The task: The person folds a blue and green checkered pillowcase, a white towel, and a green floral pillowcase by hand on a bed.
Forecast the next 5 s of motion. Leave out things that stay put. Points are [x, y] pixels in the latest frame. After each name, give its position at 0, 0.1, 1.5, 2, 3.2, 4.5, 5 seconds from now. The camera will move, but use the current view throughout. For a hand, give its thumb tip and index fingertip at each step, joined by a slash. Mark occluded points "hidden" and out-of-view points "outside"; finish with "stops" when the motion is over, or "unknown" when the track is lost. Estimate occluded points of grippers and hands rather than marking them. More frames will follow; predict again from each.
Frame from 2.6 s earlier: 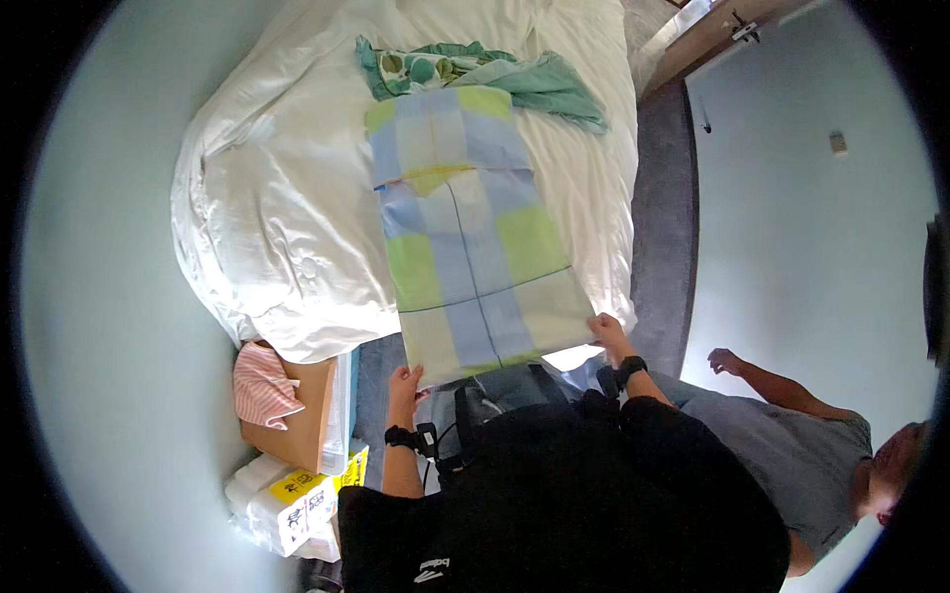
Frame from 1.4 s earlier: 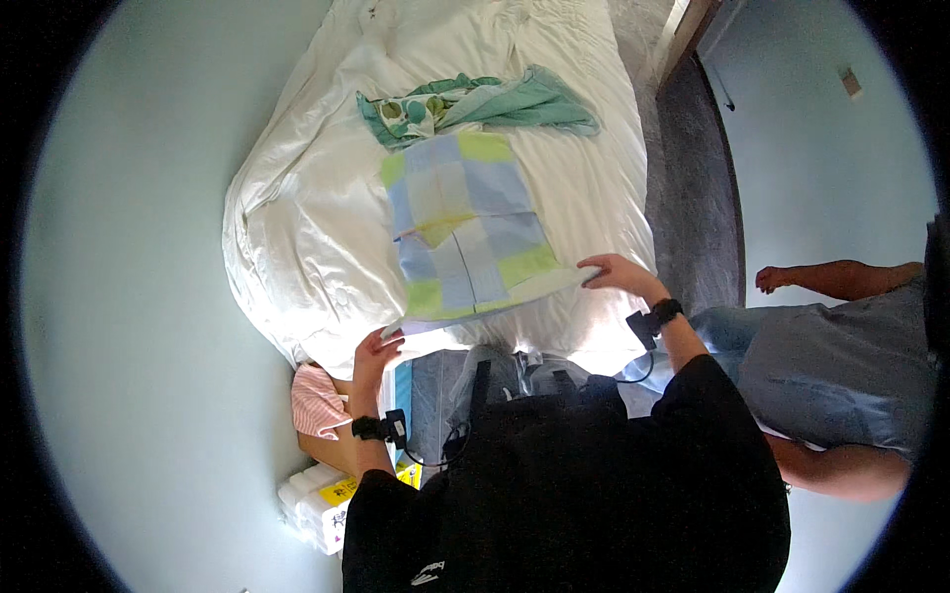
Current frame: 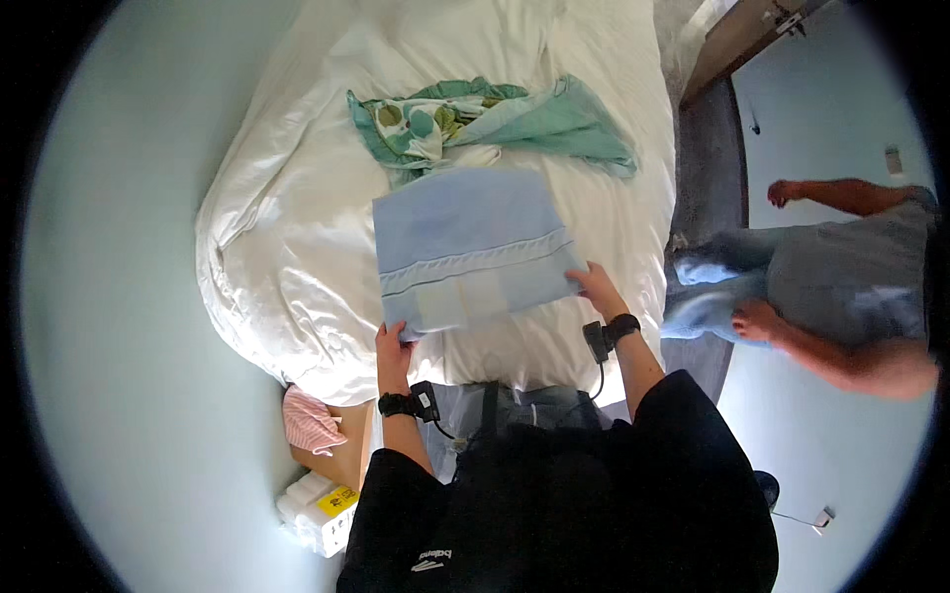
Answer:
blue and green checkered pillowcase: [472, 249] [475, 248] [464, 437] [470, 429] [450, 457] [504, 354] [501, 376]
left hand: [400, 321]/[398, 312] [401, 319]/[398, 309] [385, 394]/[382, 355] [426, 409]/[416, 381] [304, 440]/[312, 416] [437, 387]/[441, 326] [378, 378]/[424, 321]
right hand: [567, 275]/[569, 273] [573, 265]/[578, 261] [414, 398]/[366, 373] [473, 395]/[464, 387] [568, 426]/[559, 408] [629, 292]/[589, 238] [596, 311]/[554, 275]

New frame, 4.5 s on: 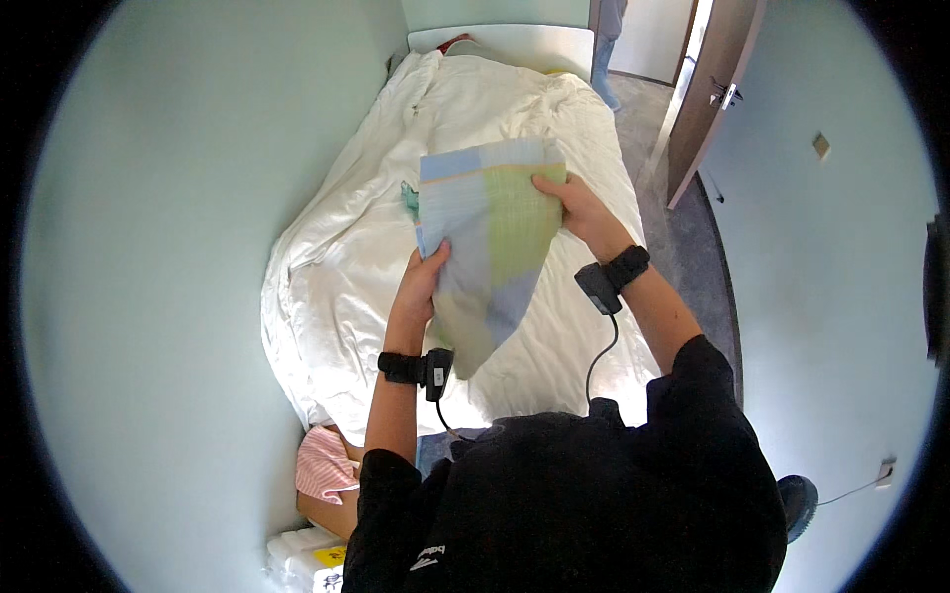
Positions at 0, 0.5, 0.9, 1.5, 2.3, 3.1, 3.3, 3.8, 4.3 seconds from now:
blue and green checkered pillowcase: [487, 237] [490, 283] [510, 304] [530, 316] [563, 276] [556, 300] [555, 313] [548, 310] [550, 293]
left hand: [447, 239]/[454, 229] [414, 242]/[445, 235] [422, 298]/[466, 294] [490, 314]/[482, 296] [536, 317]/[517, 303] [532, 316]/[523, 313] [546, 339]/[535, 329] [518, 315]/[514, 322] [521, 308]/[531, 313]
right hand: [536, 176]/[522, 175] [542, 224]/[522, 227] [560, 269]/[556, 249] [565, 303]/[556, 291] [597, 312]/[593, 303] [587, 294]/[591, 279] [583, 320]/[594, 305] [572, 310]/[575, 314] [557, 299]/[555, 293]

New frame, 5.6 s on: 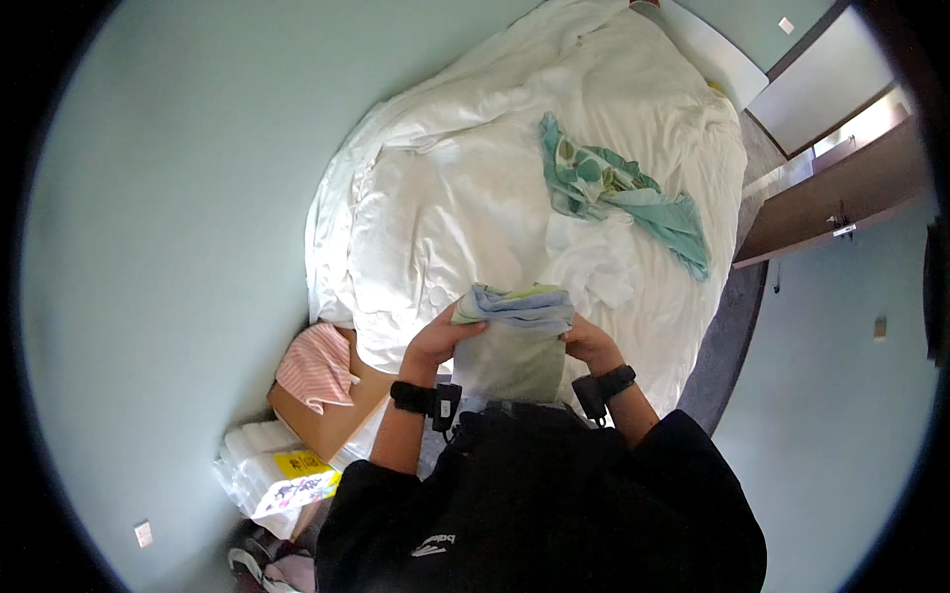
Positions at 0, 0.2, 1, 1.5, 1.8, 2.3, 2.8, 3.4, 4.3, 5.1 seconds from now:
blue and green checkered pillowcase: [512, 334] [525, 339] [517, 278] [511, 260] stops
white towel: [589, 259] [589, 259] [589, 259] [589, 259] [584, 262] [683, 226] [821, 273] [740, 283] [733, 349] [720, 350]
left hand: [486, 326]/[491, 298] [486, 343]/[493, 307] [498, 299]/[493, 283] [470, 325]/[468, 327] [527, 322]/[517, 310] [638, 234]/[605, 196] [775, 169]/[758, 130] [653, 140]/[630, 134] [726, 292]/[720, 265] [708, 278]/[715, 275]
right hand: [561, 335]/[537, 291] [569, 330]/[558, 289] [588, 315]/[588, 307] [602, 249]/[602, 239] [614, 237]/[614, 231] [742, 240]/[756, 223] [855, 263]/[866, 251] [805, 251]/[792, 218] [763, 299]/[763, 282] [748, 279]/[751, 267]

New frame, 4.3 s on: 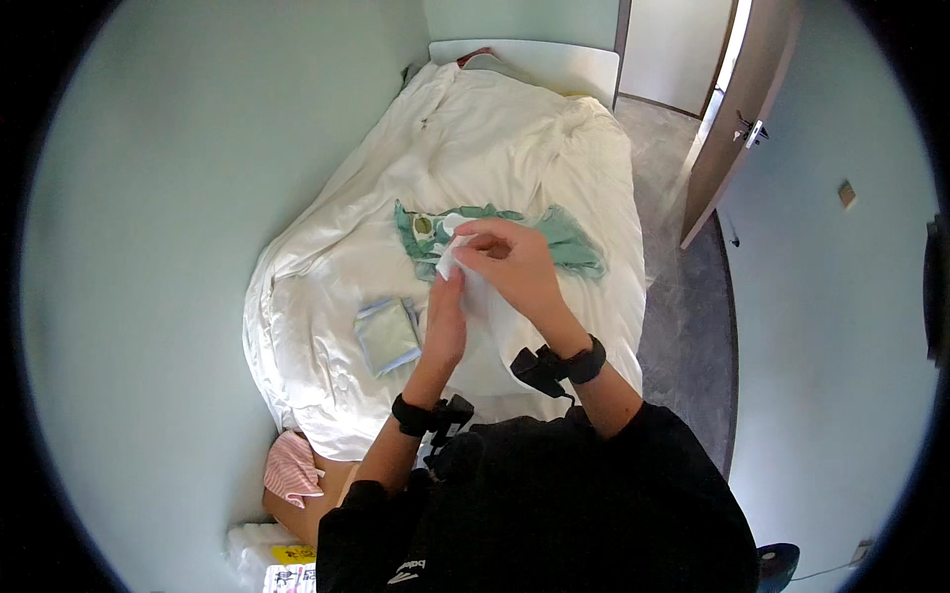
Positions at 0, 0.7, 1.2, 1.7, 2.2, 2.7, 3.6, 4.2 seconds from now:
white towel: [487, 319] [476, 326] [467, 320] [427, 264] [451, 143] [540, 179] [529, 385] [532, 407]
left hand: [447, 269]/[457, 250] [417, 268]/[433, 261] [415, 252]/[420, 243] [359, 154]/[386, 156] [316, 56]/[323, 39] [458, 16]/[458, 27] [468, 451]/[479, 441] [474, 479]/[474, 476]
right hand: [465, 251]/[463, 235] [452, 243]/[453, 230] [458, 246]/[436, 227] [480, 240]/[475, 226] outside outside [575, 468]/[577, 454] [544, 506]/[548, 499]

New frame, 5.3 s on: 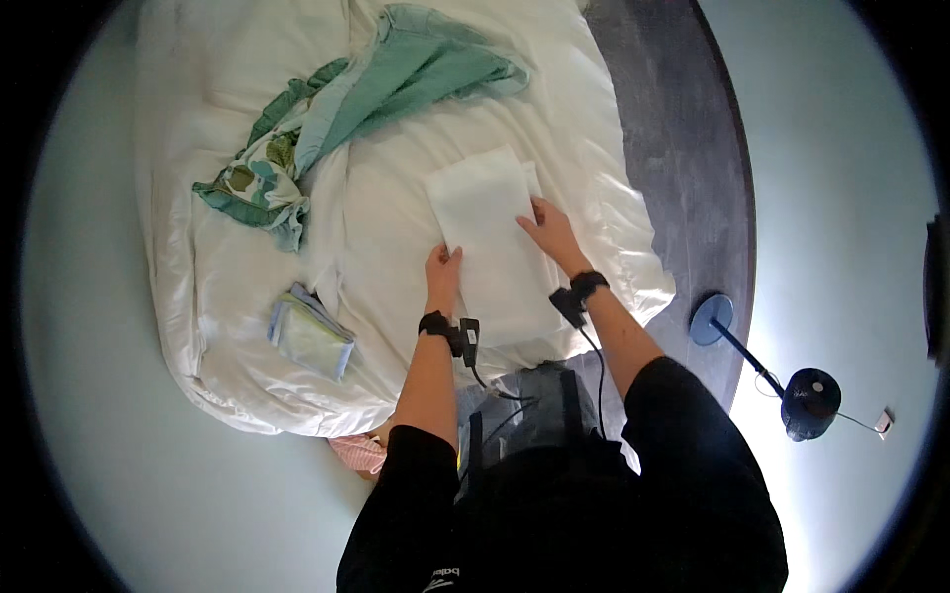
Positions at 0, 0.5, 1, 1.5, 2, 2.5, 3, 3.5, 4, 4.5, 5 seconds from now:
blue and green checkered pillowcase: [312, 334] [312, 334] [312, 334] [312, 334] [312, 334] [312, 334] [312, 334] [312, 334] [356, 306] [330, 310] [351, 358]
white towel: [494, 245] [512, 254] [513, 249] [525, 307] [517, 284] [512, 262] [462, 304] [319, 325] [329, 322] [308, 338] [312, 342]
left hand: [462, 248]/[458, 244] [486, 287]/[482, 279] [508, 340]/[506, 334] [499, 396]/[500, 394] [461, 299]/[464, 283] [491, 301]/[476, 289] [432, 342]/[437, 327] [325, 374]/[335, 361] [354, 333]/[361, 320] [336, 341]/[338, 325] [382, 340]/[388, 323]
right hand: [526, 221]/[533, 206] [550, 235]/[552, 233] [554, 309]/[561, 295] [568, 371]/[577, 354] [559, 265]/[572, 239] [549, 286]/[564, 266] [484, 313]/[490, 296] [414, 314]/[430, 279] [646, 310]/[654, 298] [502, 270]/[500, 248] [347, 206]/[344, 204]

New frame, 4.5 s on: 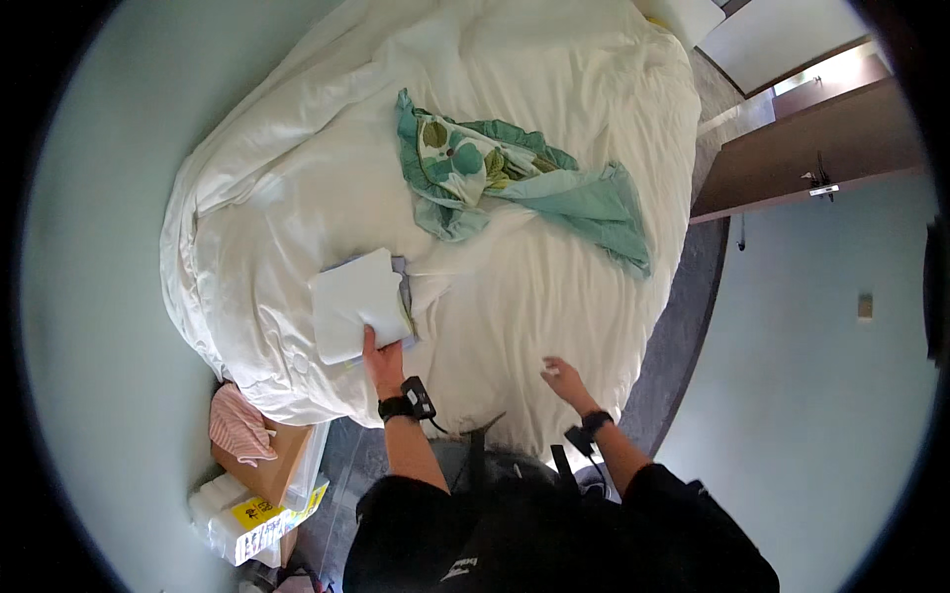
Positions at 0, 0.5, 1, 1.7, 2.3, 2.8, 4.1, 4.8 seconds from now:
blue and green checkered pillowcase: [401, 301] [385, 355] stops
green floral pillowcase: [520, 181] [519, 176] [593, 291] [616, 415] [558, 540] [558, 348] [592, 349] [564, 373]
left hand: [367, 328]/[370, 315] [404, 359]/[411, 349] [508, 344]/[460, 296] [458, 573]/[491, 591] outside [449, 264]/[428, 217] [430, 421]/[445, 413] [400, 464]/[408, 449]
right hand: [541, 373]/[545, 357] [475, 241]/[469, 237] [592, 382]/[607, 371] [790, 518]/[822, 527] [680, 560]/[680, 563] [750, 363]/[760, 344] [623, 481]/[628, 470] [596, 506]/[597, 499]

